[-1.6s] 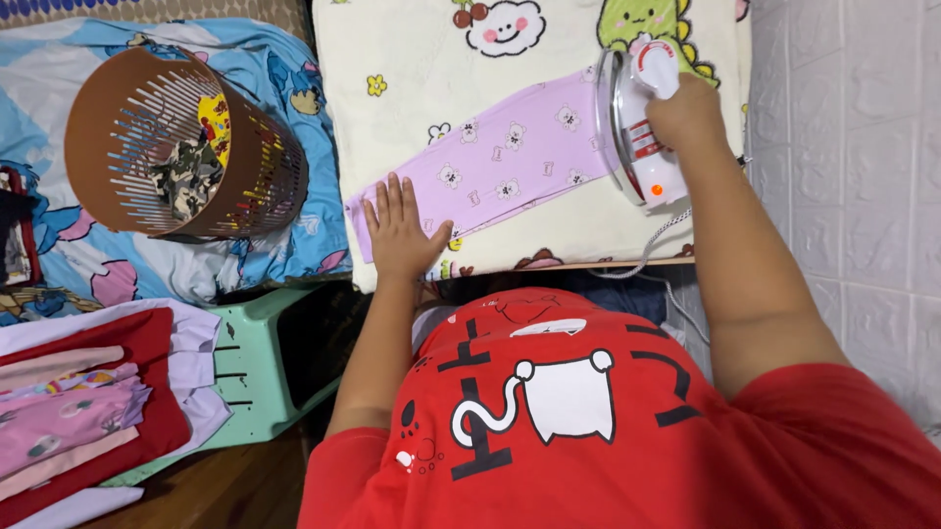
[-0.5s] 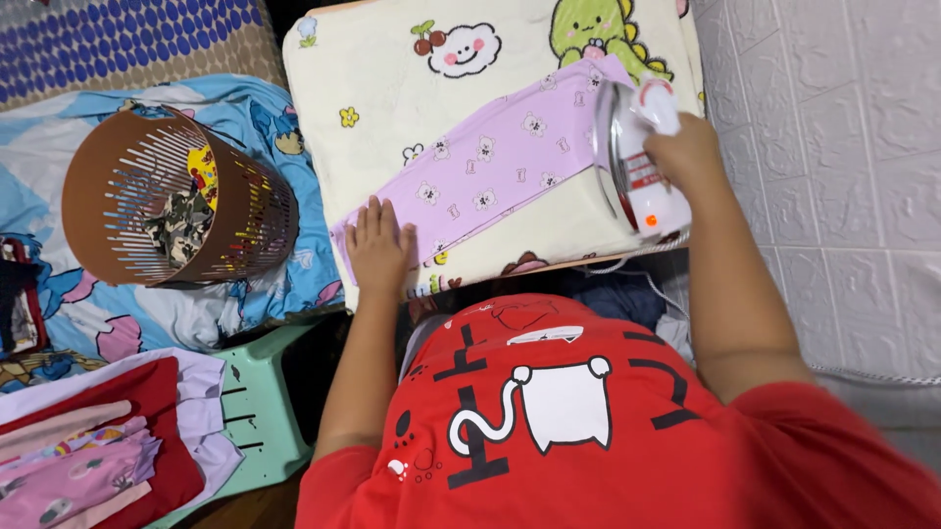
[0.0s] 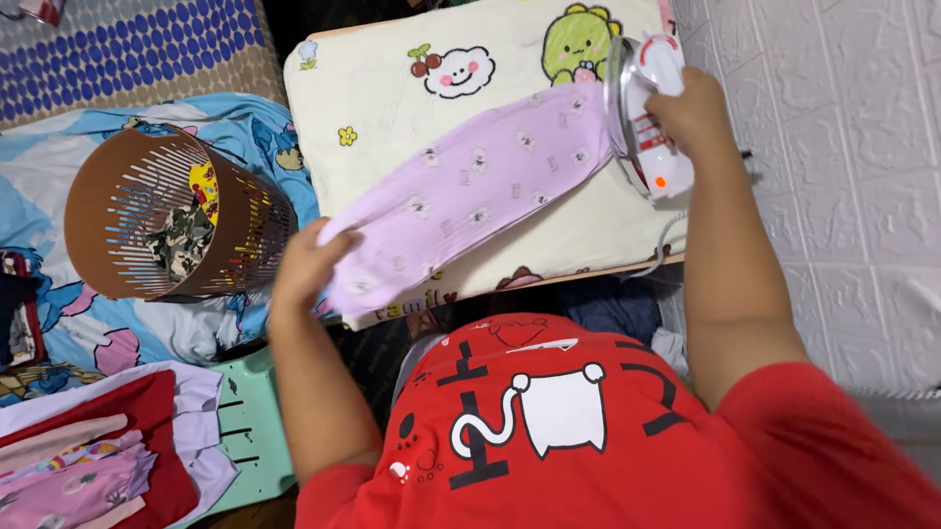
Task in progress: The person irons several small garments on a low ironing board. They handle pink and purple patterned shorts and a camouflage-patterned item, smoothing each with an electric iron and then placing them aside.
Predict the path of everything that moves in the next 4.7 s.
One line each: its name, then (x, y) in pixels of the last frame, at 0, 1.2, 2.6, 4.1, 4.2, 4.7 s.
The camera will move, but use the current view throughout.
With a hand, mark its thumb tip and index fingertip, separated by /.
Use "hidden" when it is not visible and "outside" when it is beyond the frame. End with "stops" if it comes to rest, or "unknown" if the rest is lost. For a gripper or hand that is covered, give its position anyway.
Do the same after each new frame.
white electric iron: (650, 118) (609, 69) stops
lilac patterned small pants: (470, 191) (344, 290) outside outside stops
camouflage small pants: (182, 240) (182, 240) (182, 240) (182, 240) (182, 240) (170, 263)
left hand: (354, 241)/(350, 240) (251, 374)/(233, 367) outside (104, 345)/(91, 319) (101, 337)/(96, 316) (93, 325)/(91, 309)
right hand: (654, 104)/(661, 97) (478, 165)/(482, 152) outside (123, 270)/(131, 264) (123, 262)/(132, 256) (163, 294)/(162, 268)

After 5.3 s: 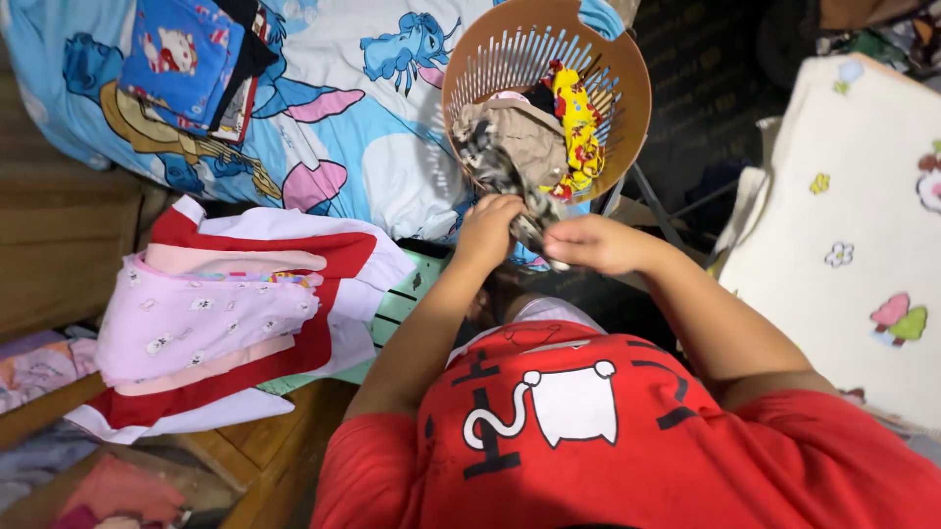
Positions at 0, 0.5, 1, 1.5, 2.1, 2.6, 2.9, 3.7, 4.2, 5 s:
camouflage small pants: (507, 184) (675, 257) (926, 392) outside outside outside outside outside outside outside
left hand: (512, 226)/(522, 207) (499, 222)/(488, 182) (758, 328)/(821, 310) outside outside outside outside outside outside outside
right hand: (550, 251)/(556, 263) (817, 279)/(837, 258) outside outside outside outside outside outside outside outside

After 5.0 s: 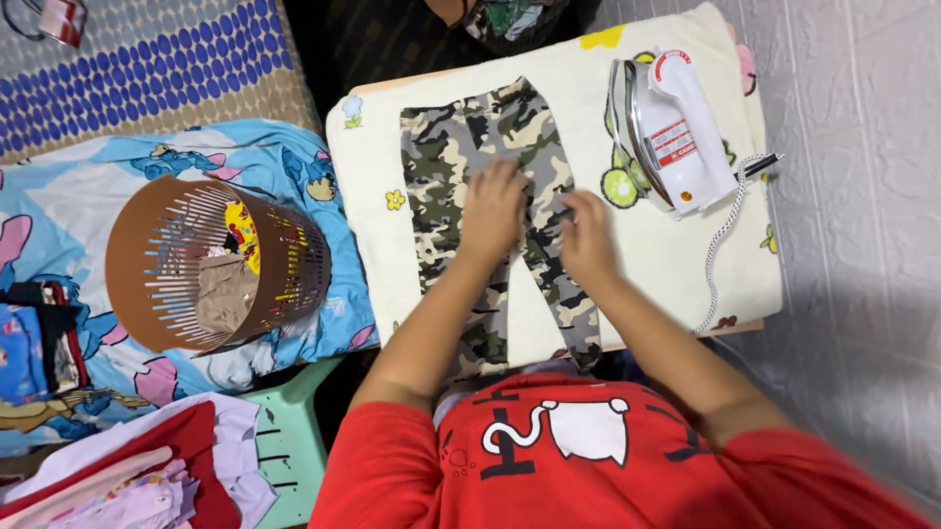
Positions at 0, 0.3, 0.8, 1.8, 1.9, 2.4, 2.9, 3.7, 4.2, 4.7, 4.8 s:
white electric iron: (670, 135) (670, 135) (670, 135) (670, 135) (670, 135) (670, 135) (653, 119) (607, 140) (661, 155) (687, 158) (687, 158)
camouflage small pants: (488, 191) (490, 204) (481, 217) (473, 220) (481, 218) (511, 174) (521, 172) (515, 169) (521, 183) (505, 192) (504, 191)
left hand: (523, 199)/(523, 174) (542, 235)/(540, 198) (531, 249)/(530, 210) (413, 140)/(407, 136) (426, 137)/(421, 129) (483, 116)/(463, 84) (638, 289)/(651, 280) (520, 223)/(522, 215) (448, 141)/(428, 117) (428, 86)/(426, 93) (427, 90)/(428, 97)
right hand: (566, 222)/(565, 200) (588, 299)/(592, 296) (598, 331)/(606, 311) (532, 127)/(537, 127) (565, 131)/(573, 125) (555, 129)/(561, 102) (658, 110)/(685, 103) (606, 119)/(623, 130) (676, 131)/(691, 146) (544, 94)/(567, 78) (551, 79)/(558, 75)

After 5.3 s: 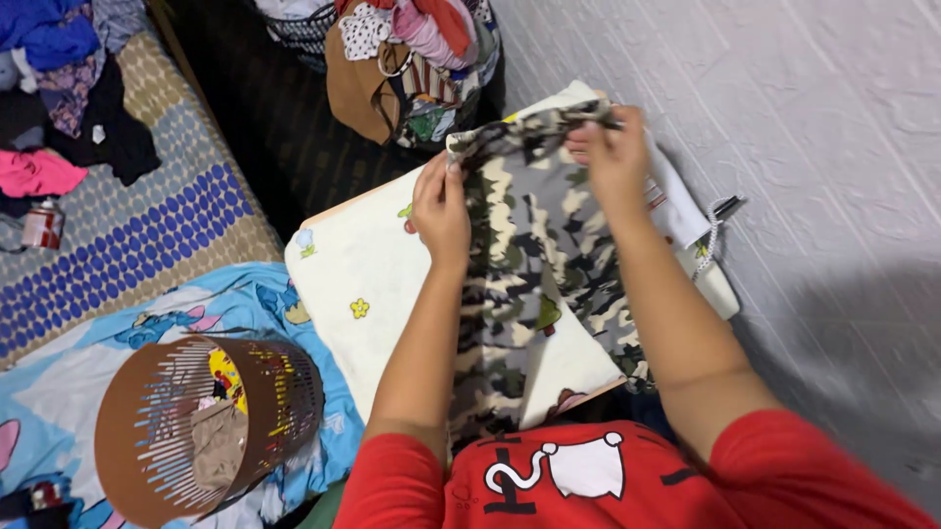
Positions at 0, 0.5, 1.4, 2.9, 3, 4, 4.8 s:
white electric iron: (669, 198) (669, 198) (590, 173) (491, 186) (488, 203) (521, 394) (542, 419)
camouflage small pants: (537, 235) (533, 260) stops
left hand: (453, 169)/(449, 159) (529, 212)/(516, 181) (606, 359)/(608, 358) (494, 348)/(471, 307) (495, 358)/(473, 316) (490, 414)/(439, 361) (484, 419)/(436, 364)
right hand: (590, 128)/(607, 114) (530, 202)/(537, 165) (590, 175)/(596, 154) (510, 173)/(513, 161) (505, 196)/(503, 187) (546, 378)/(536, 346) (565, 401)/(559, 376)

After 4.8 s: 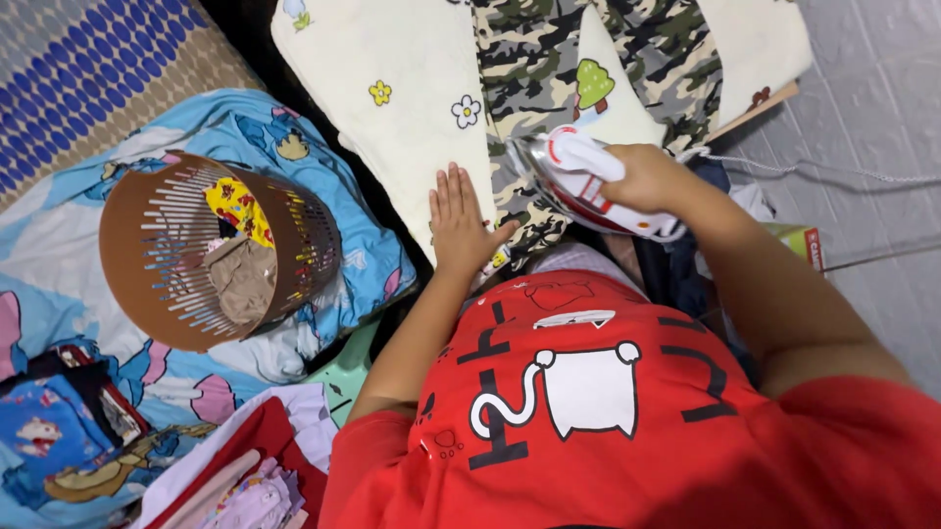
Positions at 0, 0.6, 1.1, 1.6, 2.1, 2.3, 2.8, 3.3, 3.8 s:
white electric iron: (591, 185) (653, 31) (715, 71) outside (873, 29) outside outside outside outside
camouflage small pants: (566, 37) (566, 37) (566, 37) (566, 37) (566, 37) (591, 18) (614, 3) outside (589, 47)
left hand: (517, 226)/(458, 172) (523, 195)/(501, 153) (539, 184)/(518, 145) (549, 182)/(530, 142) (640, 159)/(626, 151) (680, 141)/(649, 149) (685, 123)/(671, 115) outside (655, 146)/(616, 92)
right hand: (606, 193)/(598, 170) (641, 35)/(643, 15) (687, 93)/(686, 77) outside (813, 48)/(811, 32) outside (734, 91)/(700, 104) outside (777, 20)/outside

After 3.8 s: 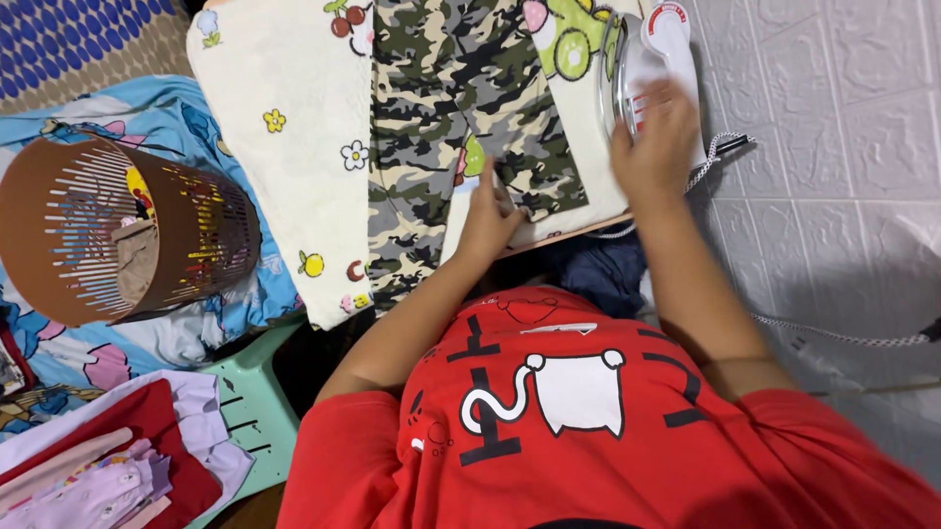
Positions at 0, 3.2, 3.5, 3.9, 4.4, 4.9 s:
white electric iron: (651, 81) (563, 187) (546, 184) (528, 175) (557, 180) (657, 91)
camouflage small pants: (463, 118) (446, 110) (446, 110) (446, 110) (446, 110) (464, 93)
left hand: (524, 215)/(494, 160) (459, 235)/(457, 183) (460, 234)/(459, 182) (468, 233)/(467, 184) (476, 232)/(476, 183) (568, 211)/(570, 168)
right hand: (622, 128)/(645, 89) (510, 141)/(536, 127) (508, 133)/(526, 120) (515, 137)/(545, 123) (551, 153)/(579, 138) (653, 50)/(683, 49)

